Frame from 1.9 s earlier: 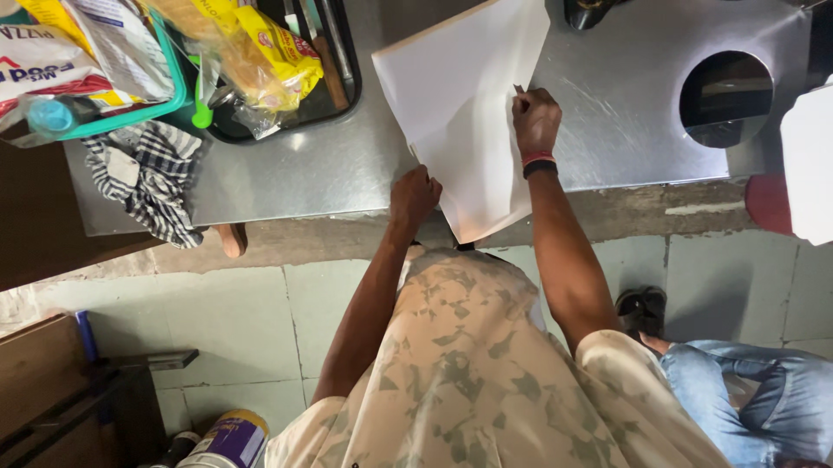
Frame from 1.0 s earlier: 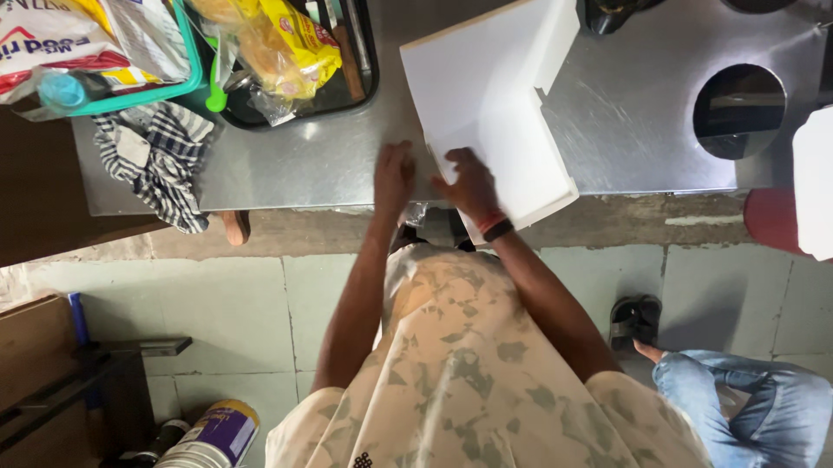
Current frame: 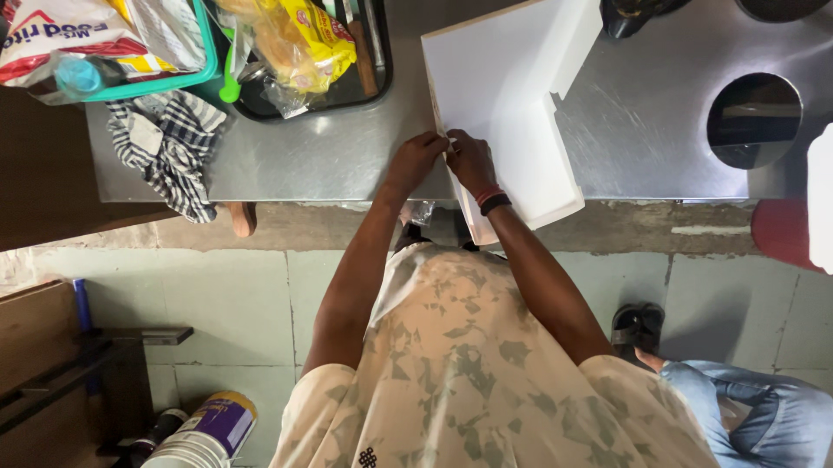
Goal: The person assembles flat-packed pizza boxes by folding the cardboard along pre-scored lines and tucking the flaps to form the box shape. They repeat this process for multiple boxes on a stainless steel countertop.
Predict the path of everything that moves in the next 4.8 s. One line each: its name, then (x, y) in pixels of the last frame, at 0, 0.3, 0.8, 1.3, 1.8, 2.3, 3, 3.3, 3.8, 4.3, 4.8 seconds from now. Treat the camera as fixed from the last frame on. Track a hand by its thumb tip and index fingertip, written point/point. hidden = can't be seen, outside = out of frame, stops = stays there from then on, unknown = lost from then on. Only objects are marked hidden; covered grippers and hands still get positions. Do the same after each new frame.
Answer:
white and red cardboard pizza box: (505, 114) (509, 116) (509, 114) (510, 105) (507, 100) (514, 93) (514, 95) (516, 92) (518, 99) (527, 97) (539, 96)
left hand: (436, 152)/(447, 143) (436, 155)/(448, 145) (429, 163)/(446, 149) (455, 166)/(450, 156) (451, 158)/(437, 154) (470, 159)/(464, 154) (458, 150)/(455, 148) (470, 162)/(454, 159) (463, 151)/(462, 161) (464, 152)/(464, 159) (472, 153)/(463, 155)
right hand: (449, 149)/(449, 134) (449, 148)/(446, 138) (448, 144)/(446, 131) (451, 133)/(448, 130) (447, 132)/(446, 134) (451, 139)/(454, 135) (456, 137)/(460, 135) (460, 139)/(465, 137) (460, 135)/(464, 133) (460, 138)/(469, 131) (465, 131)/(471, 129)

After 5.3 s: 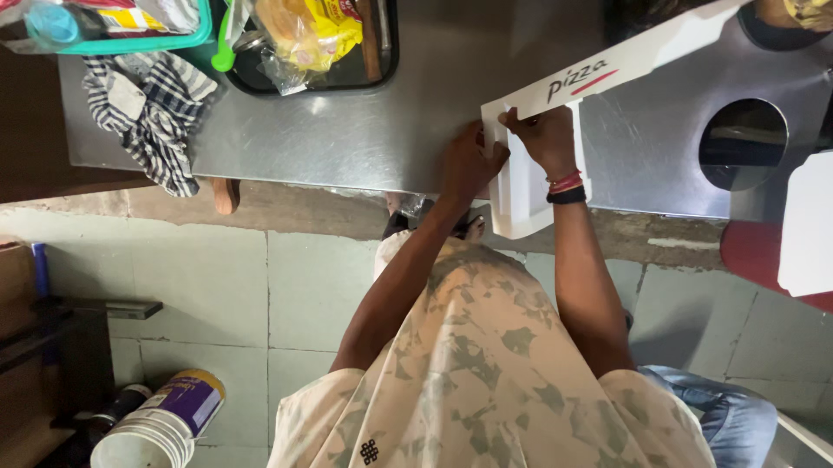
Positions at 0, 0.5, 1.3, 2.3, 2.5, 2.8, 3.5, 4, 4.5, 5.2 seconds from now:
white and red cardboard pizza box: (560, 117) (555, 134) (547, 137) (517, 152) (501, 143) (510, 131) (493, 158) (483, 164) (486, 167) (487, 169)
left hand: (504, 146)/(492, 129) (500, 136)/(490, 132) (499, 129)/(489, 126) (460, 127)/(454, 100) (434, 117)/(441, 101) (456, 74)/(444, 22) (403, 160)/(443, 129) (402, 190)/(437, 169) (451, 191)/(430, 151) (437, 183)/(430, 162)
right hand: (506, 114)/(515, 115) (520, 118)/(519, 118) (505, 122)/(514, 128) (474, 160)/(472, 147) (546, 185)/(540, 173) (618, 121)/(673, 65) (581, 167)/(563, 132) (559, 192)/(543, 166) (522, 197)/(533, 182) (531, 187)/(534, 179)

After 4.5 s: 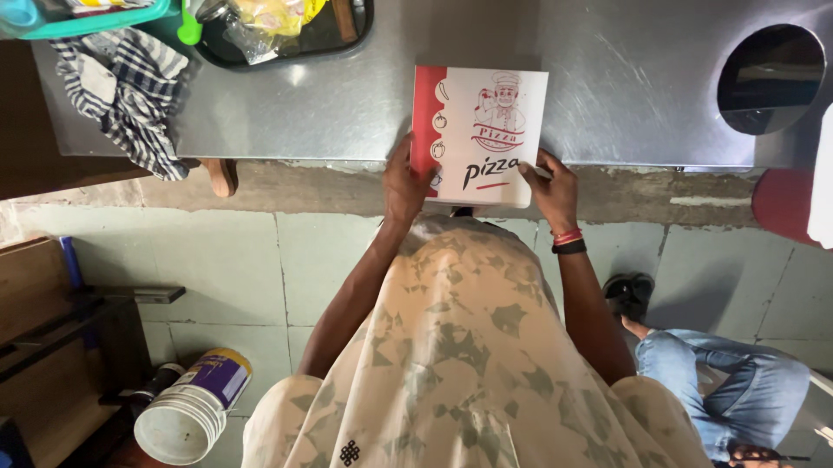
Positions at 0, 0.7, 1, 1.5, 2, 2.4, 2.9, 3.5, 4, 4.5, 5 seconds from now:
white and red cardboard pizza box: (478, 135) (480, 137) (482, 138) (490, 137) (489, 136) (492, 134) (490, 131) (494, 133) (492, 132) (506, 125) (511, 127)
left hand: (441, 163)/(415, 121) (426, 155)/(417, 133) (419, 155)/(415, 135) (426, 147)/(420, 132) (436, 132)/(422, 104) (434, 129)/(426, 104) (436, 124)/(427, 99) (437, 128)/(433, 109) (439, 134)/(425, 107) (472, 143)/(461, 102) (474, 150)/(461, 99)
right hand: (519, 165)/(531, 148) (529, 154)/(533, 145) (530, 153)/(538, 148) (539, 138)/(553, 114) (547, 130)/(550, 116) (557, 118)/(548, 132) (559, 116)/(555, 133) (557, 118)/(556, 136) (554, 120)/(552, 136) (574, 115)/(560, 123) (585, 112)/(570, 125)

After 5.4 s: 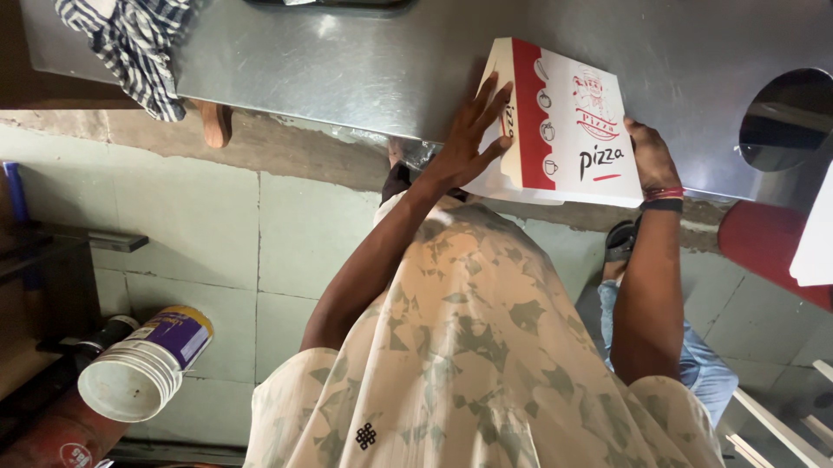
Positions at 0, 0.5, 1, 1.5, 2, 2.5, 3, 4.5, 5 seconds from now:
white and red cardboard pizza box: (557, 126) (528, 131) (503, 106) (511, 104) (517, 113) (508, 114) (503, 120) (530, 127) (531, 116)
left hand: (511, 140)/(505, 86) (475, 129)/(467, 80) (423, 118)/(430, 64) (432, 118)/(434, 58) (457, 97)/(459, 64) (466, 97)/(449, 63) (435, 148)/(429, 150) (460, 156)/(444, 164) (461, 148)/(456, 119)
right hand: (629, 119)/(612, 130) (596, 125)/(580, 127) (545, 124)/(580, 88) (565, 127)/(596, 83) (591, 108)/(581, 111) (563, 126)/(570, 109) (557, 169)/(558, 159) (566, 179)/(570, 179) (561, 181)/(586, 147)

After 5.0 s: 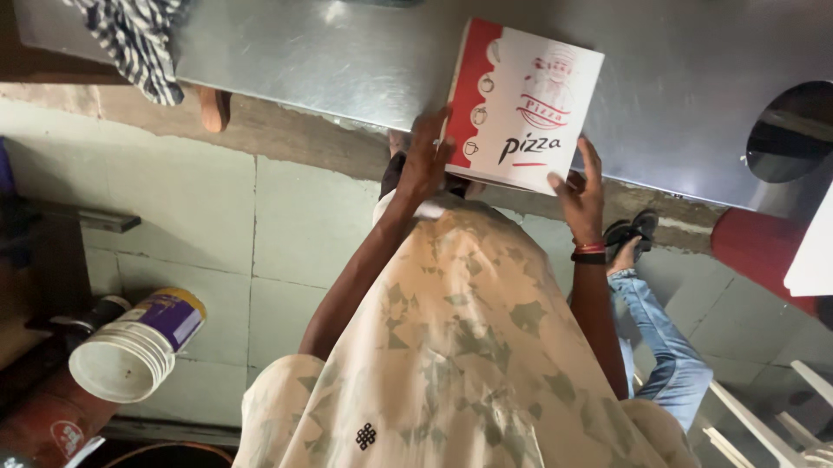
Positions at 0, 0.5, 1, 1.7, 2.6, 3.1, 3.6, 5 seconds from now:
white and red cardboard pizza box: (523, 108) (540, 111) (538, 101) (540, 91) (534, 72) (526, 61) (513, 51) (489, 58)
left hand: (452, 138)/(447, 109) (452, 124)/(472, 93) (450, 105)/(462, 78) (472, 111)/(460, 78) (439, 105)/(435, 80) (429, 99)/(425, 83) (482, 134)/(483, 129) (498, 149)/(514, 137)
right hand: (552, 175)/(579, 142) (619, 153)/(610, 134) (606, 155)/(599, 130) (608, 148)/(607, 125) (448, 106)/(441, 77) (474, 125)/(463, 91) (518, 138)/(521, 93) (533, 139)/(540, 126)

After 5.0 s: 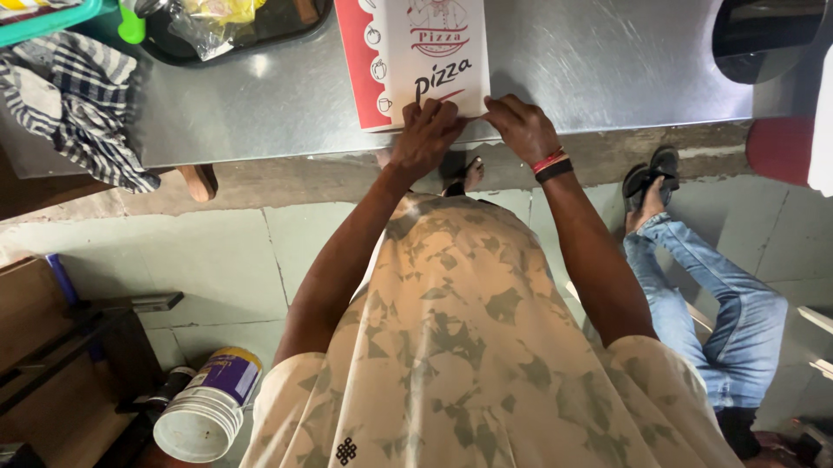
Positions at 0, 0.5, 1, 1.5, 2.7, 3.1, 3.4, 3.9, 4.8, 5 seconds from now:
white and red cardboard pizza box: (416, 55) (417, 55) (415, 51) (421, 50) (418, 40) (425, 25) (445, 77) (435, 141) (445, 144) (448, 150)
left hand: (453, 137)/(464, 121) (467, 133)/(474, 118) (468, 127)/(474, 112) (471, 129)/(477, 113) (376, 119)/(370, 100) (362, 102)/(364, 92) (367, 120)/(360, 103) (416, 138)/(410, 121) (456, 118)/(453, 80) (479, 125)/(484, 84)
right hand: (485, 117)/(488, 103) (496, 115)/(490, 107) (494, 106)/(491, 101) (493, 111)/(493, 108) (478, 113)/(476, 95) (487, 102)/(483, 93) (521, 118)/(531, 102) (477, 129)/(484, 109) (475, 222)/(492, 158) (473, 225)/(496, 161)

